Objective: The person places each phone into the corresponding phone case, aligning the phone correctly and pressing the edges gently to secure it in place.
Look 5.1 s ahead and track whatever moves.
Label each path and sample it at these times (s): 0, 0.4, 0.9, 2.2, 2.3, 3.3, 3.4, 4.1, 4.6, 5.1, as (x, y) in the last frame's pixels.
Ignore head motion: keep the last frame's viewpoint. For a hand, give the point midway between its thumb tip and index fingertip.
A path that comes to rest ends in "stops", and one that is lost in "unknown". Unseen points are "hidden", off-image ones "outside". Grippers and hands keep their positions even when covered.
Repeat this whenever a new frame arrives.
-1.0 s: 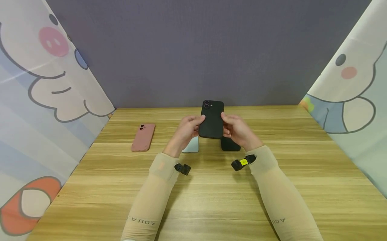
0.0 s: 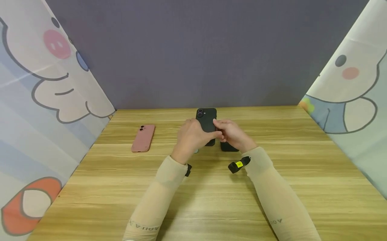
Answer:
black-cased phone: (206, 127) (205, 128) (201, 128) (176, 130) (176, 130) (169, 135) (169, 136) (167, 138) stops
left hand: (210, 132) (208, 134) (203, 134) (178, 137) (177, 137) (170, 140) (170, 141) (169, 145) (169, 146) (169, 141)
right hand: (215, 126) (213, 128) (212, 127) (223, 131) (223, 133) (226, 139) stops

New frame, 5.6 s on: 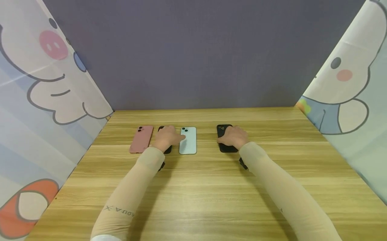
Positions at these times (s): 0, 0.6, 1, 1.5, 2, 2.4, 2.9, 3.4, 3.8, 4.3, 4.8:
light blue phone: (188, 141) (188, 141) (188, 140) (188, 140) (190, 140) (190, 139) (190, 140) (193, 139) (194, 139) (195, 137) (197, 133)
left hand: (178, 140) (188, 143) (191, 144) (190, 144) (191, 141) (189, 140) (188, 141) (188, 138) (188, 137) (188, 135) (190, 132)

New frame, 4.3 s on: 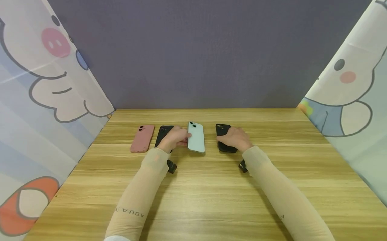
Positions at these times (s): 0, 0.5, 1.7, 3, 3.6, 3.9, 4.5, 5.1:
light blue phone: (196, 137) (198, 133) (204, 129) (204, 128) (205, 128) stops
black phone case: (226, 138) (225, 134) (222, 127) (217, 128) (214, 127) stops
left hand: (189, 135) (191, 132) (197, 128) (199, 128) (200, 128) stops
right hand: (225, 141) (222, 137) (220, 129) (215, 129) (213, 128) (213, 126) stops

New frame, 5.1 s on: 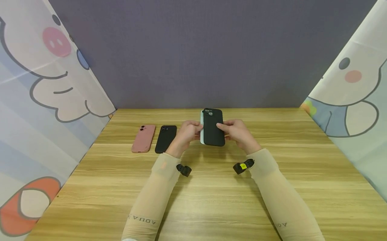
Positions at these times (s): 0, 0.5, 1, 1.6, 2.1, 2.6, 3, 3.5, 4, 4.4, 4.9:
left hand: (204, 126) (205, 127) (205, 126) (209, 125) (208, 125) (208, 128) (210, 131) (211, 132) (210, 132) (208, 127) (202, 122)
right hand: (218, 125) (218, 126) (217, 127) (217, 126) (216, 128) (221, 123) (226, 119) (227, 120) (227, 120) (224, 121) (212, 132)

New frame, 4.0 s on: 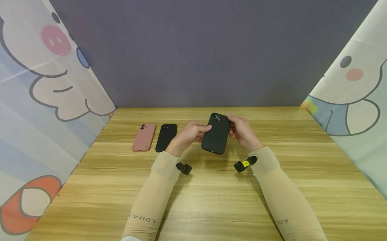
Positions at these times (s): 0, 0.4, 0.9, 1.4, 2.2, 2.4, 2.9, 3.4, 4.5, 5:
black phone case: (216, 133) (214, 129) (209, 124) (206, 122) (206, 120) (206, 120) (206, 123) (207, 126) (204, 115) (208, 114)
left hand: (210, 131) (209, 126) (203, 121) (200, 120) (200, 119) (200, 119) (194, 116) (190, 116) (186, 112) (191, 114)
right hand: (228, 119) (225, 120) (213, 131) (213, 137) (212, 132) (213, 131) (217, 135) (219, 135) (217, 126) (224, 121)

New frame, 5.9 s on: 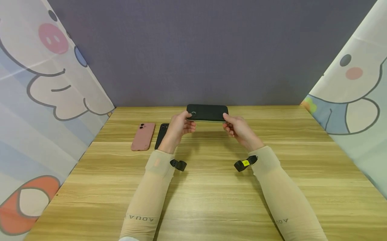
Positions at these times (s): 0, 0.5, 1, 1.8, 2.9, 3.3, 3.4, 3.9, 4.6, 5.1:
right hand: (225, 121) (225, 120) (226, 119) (227, 119) (227, 118) (227, 116) (227, 115) stops

